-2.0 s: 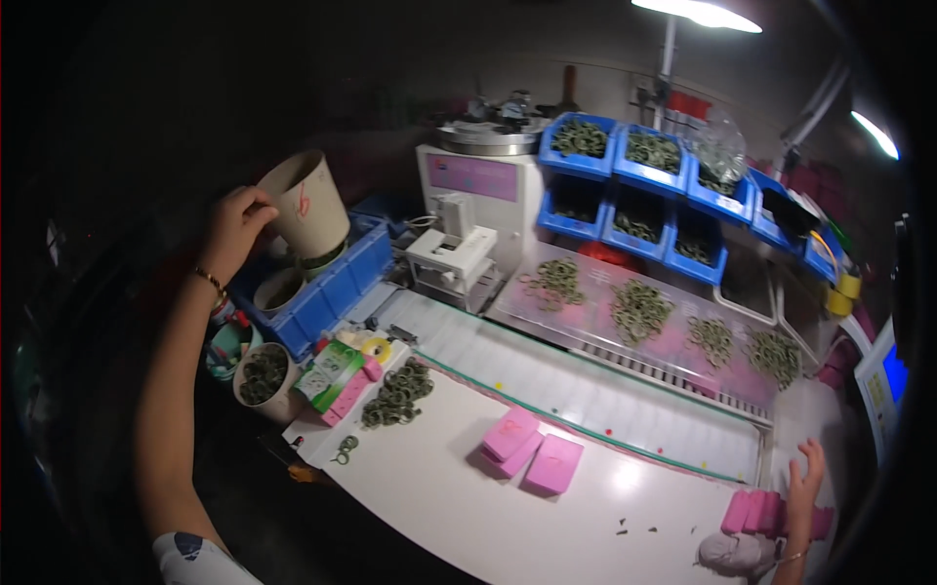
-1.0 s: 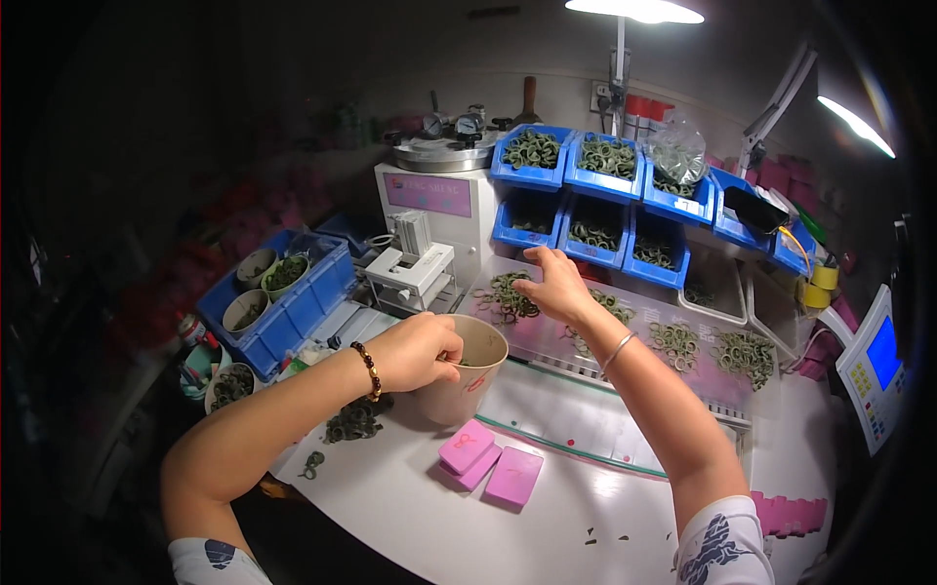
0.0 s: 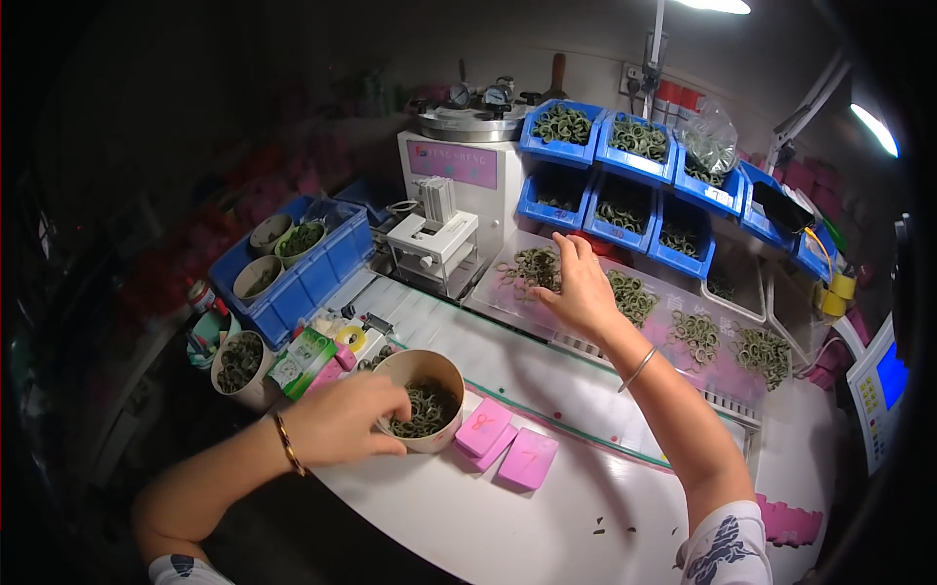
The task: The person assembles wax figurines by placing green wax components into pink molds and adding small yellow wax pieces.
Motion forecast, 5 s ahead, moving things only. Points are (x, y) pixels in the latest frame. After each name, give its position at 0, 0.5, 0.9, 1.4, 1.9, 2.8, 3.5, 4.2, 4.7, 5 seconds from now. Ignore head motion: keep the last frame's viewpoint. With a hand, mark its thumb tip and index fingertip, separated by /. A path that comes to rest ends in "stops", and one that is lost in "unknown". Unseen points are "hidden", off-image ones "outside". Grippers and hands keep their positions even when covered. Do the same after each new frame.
small pile of green wax rings: (534, 269) (534, 269) (550, 260) (556, 254) (526, 246) (421, 405) (421, 405) (421, 405) (421, 405) hidden
left hand: (404, 446)/(398, 419) (516, 316)/(515, 231) (534, 306)/(542, 255) (542, 293)/(547, 260) (510, 282)/(517, 246) (422, 324)/(425, 311) (518, 279)/(518, 267) (525, 303)/(524, 288) (416, 373)/(412, 351) (413, 438)/(402, 416)
right hand: (536, 290)/(559, 233) (547, 310)/(571, 242) (543, 300)/(555, 258) (550, 285)/(557, 255) (522, 274)/(526, 246) (448, 340)/(449, 329) (544, 287)/(538, 274) (528, 286)/(533, 274) (511, 377)/(512, 367) (507, 414)/(512, 386)

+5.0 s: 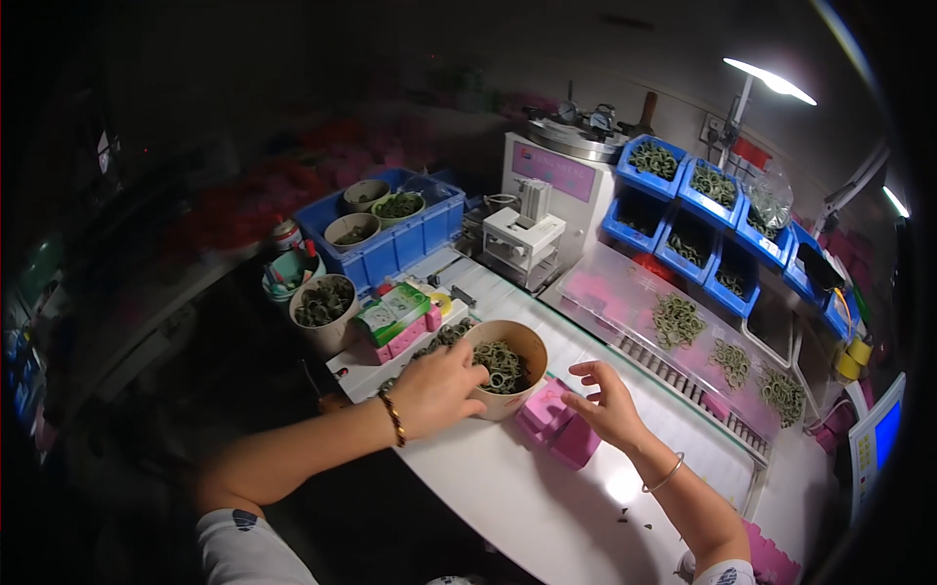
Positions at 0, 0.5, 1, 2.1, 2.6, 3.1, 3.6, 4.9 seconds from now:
paper cup with red mark: (504, 369) (460, 270) (314, 184) hidden hidden (348, 203) stops
paper cup of wax rings: (366, 195) (366, 195) (366, 195) (366, 195) (368, 185) (410, 124) (626, 244) (645, 470)
left hand: (482, 401)/(476, 380) (428, 289)/(420, 284) (309, 192)/(300, 196) (345, 203)/(345, 205) (345, 197)/(342, 193) (379, 124)/(377, 125) (559, 255)/(579, 251) (639, 374)/(655, 302)
right hand: (563, 397)/(570, 374) (543, 415)/(553, 389) (537, 420)/(548, 395) (532, 428)/(541, 400) (532, 426)/(540, 399) (534, 424)/(542, 396) (575, 401)/(584, 380) (689, 389)/(724, 328)

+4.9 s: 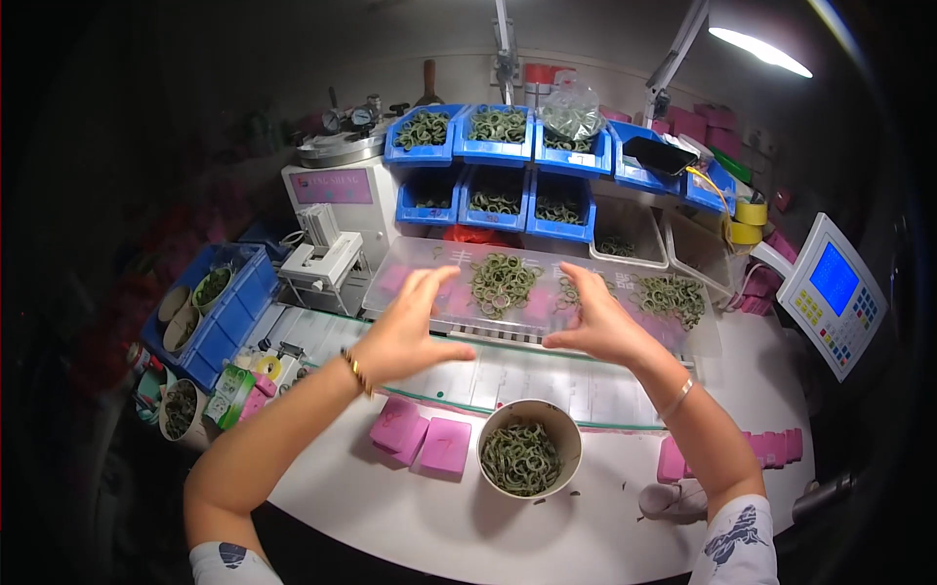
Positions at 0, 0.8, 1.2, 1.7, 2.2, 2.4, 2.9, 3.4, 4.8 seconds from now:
large pile of green wax rings: (502, 284) (501, 277) (505, 269) (505, 250) (527, 246) (553, 297) (540, 427) (524, 451) (524, 451)
left hand: (472, 361)/(460, 278) (491, 321)/(492, 252) (493, 307)/(492, 252) (502, 291)/(498, 243) (520, 297)/(515, 233) (537, 357)/(534, 281) (518, 458)/(530, 397) (491, 390)/(510, 379) (494, 305)/(496, 270)
right hand: (547, 346)/(564, 265) (509, 314)/(518, 266) (510, 303)/(509, 264) (507, 286)/(506, 247) (526, 295)/(525, 242) (544, 355)/(547, 298) (544, 461)/(542, 410) (570, 454)/(556, 404) (504, 302)/(502, 271)

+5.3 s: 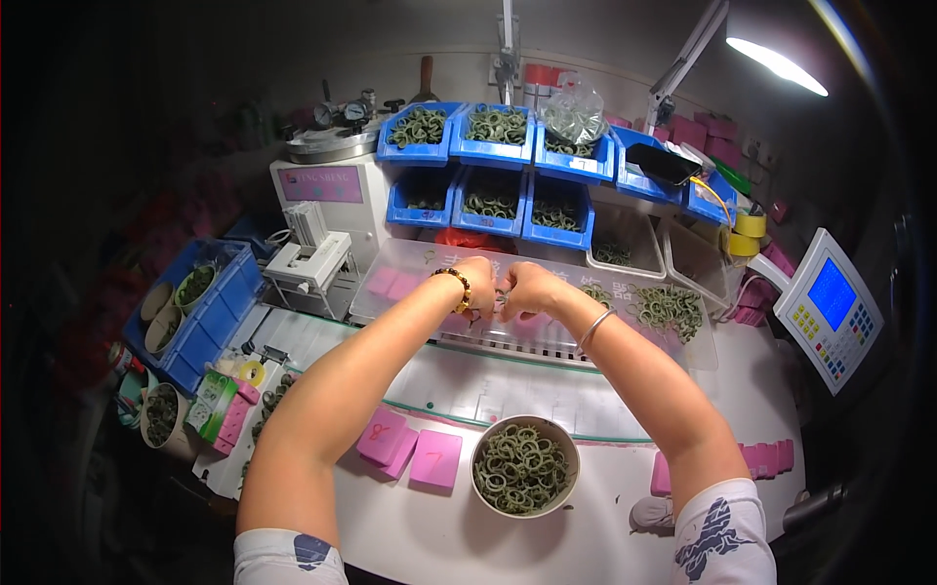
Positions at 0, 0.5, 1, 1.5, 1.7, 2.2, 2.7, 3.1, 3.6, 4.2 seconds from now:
paper cup of wax rings: (526, 467) (526, 467) (526, 467) (526, 467) (526, 467) (526, 467) (526, 467) (522, 464) (524, 461) (504, 462)
few loose green wax rings: (499, 300) (506, 291) (538, 336) (552, 451) hidden hidden hidden hidden hidden hidden
left hand: (486, 321)/(487, 294) (496, 303)/(498, 287) (528, 348)/(534, 328) (537, 459)/(543, 435) (526, 453)/(536, 438) (408, 327)/(410, 322) (420, 260)/(429, 248) (411, 259)/(417, 256) (474, 396)/(486, 376) (449, 509)/(442, 487)
right hand: (500, 321)/(508, 294) (499, 306)/(500, 290) (539, 351)/(534, 337) (554, 479)/(540, 449) (562, 488)/(547, 455) (594, 473)/(583, 455) (565, 507)/(561, 487) (555, 509)/(556, 496) (553, 506)/(559, 499) (547, 498)/(551, 494)

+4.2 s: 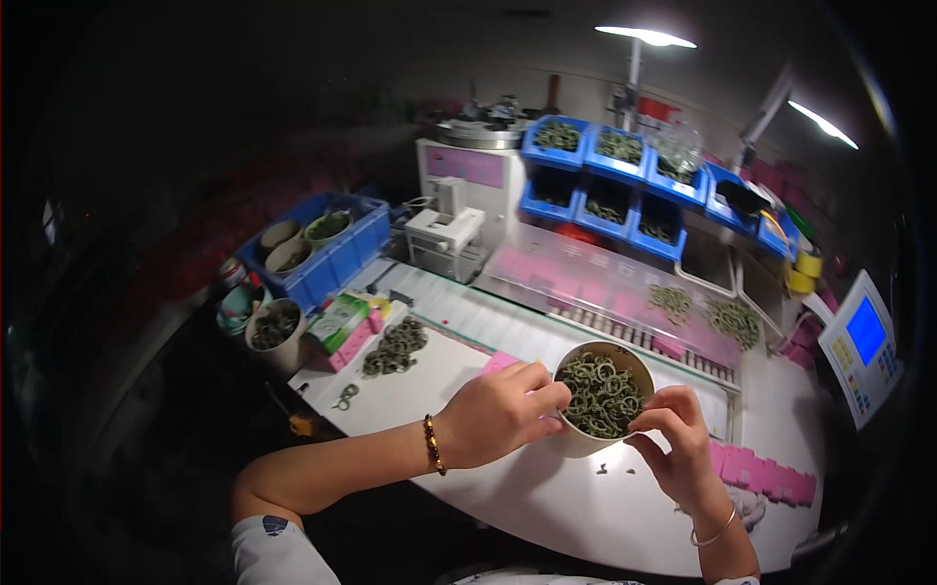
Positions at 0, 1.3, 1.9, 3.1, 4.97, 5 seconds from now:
paper cup of wax rings: (602, 396) (303, 203) (291, 209) (294, 226) hidden hidden
left hand: (553, 429)/(555, 404) (302, 208)/(289, 211) (292, 208)/(279, 206) (266, 237)/(259, 240) (538, 431)/(547, 403) (533, 427)/(540, 401)
right hand: (626, 436)/(634, 426) (561, 396)/(556, 380) (575, 401)/(572, 386) (591, 414)/(588, 400) (596, 509)/(605, 467) (590, 508)/(597, 466)

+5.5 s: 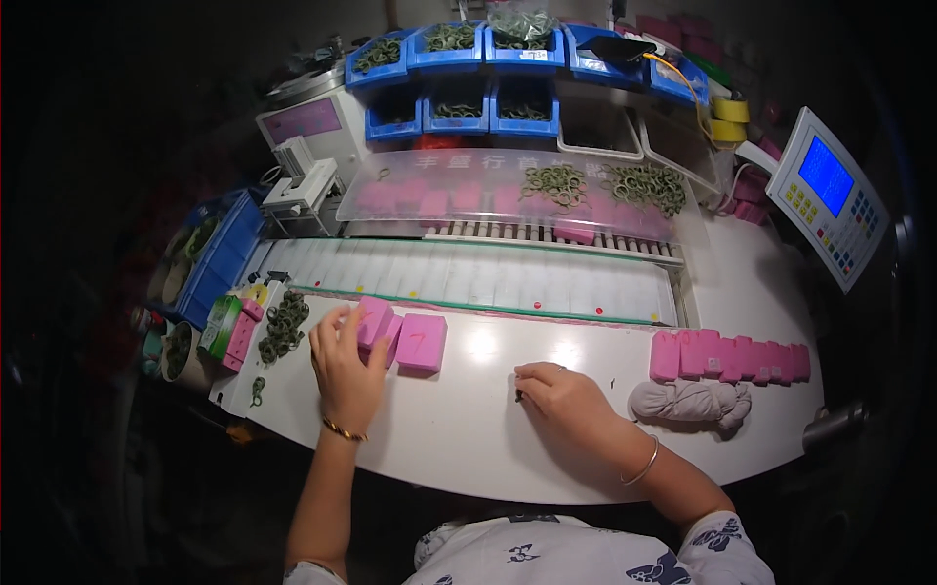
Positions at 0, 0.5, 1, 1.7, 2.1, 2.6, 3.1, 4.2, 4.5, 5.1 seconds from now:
pink mold marked 8: (370, 322) (413, 333) (561, 423) stops
green wax casting on pink core: hidden hidden hidden hidden (563, 420) (571, 424) (569, 422) (606, 370) stops
white cloth powder pouch: (690, 404) (690, 404) (690, 404) (690, 404) (690, 404) (690, 404) (690, 404) (681, 402) (664, 403) (632, 443)
left hand: (388, 344)/(364, 311) (435, 357)/(405, 302) (566, 442)/(556, 405) (548, 445)/(558, 412) (538, 419)/(544, 404) (559, 425)/(565, 399) (566, 466)/(574, 390) (563, 464)/(574, 383) (564, 471)/(573, 383) (569, 461)/(578, 394)
right hand: (534, 401)/(520, 382) (547, 416)/(542, 395) (576, 435)/(584, 414) (585, 441)/(580, 429) (580, 440)/(582, 436) (590, 474)/(586, 468) (571, 450)/(603, 406) (658, 422)/(654, 382) (647, 419)/(630, 388) (605, 465)/(584, 443)

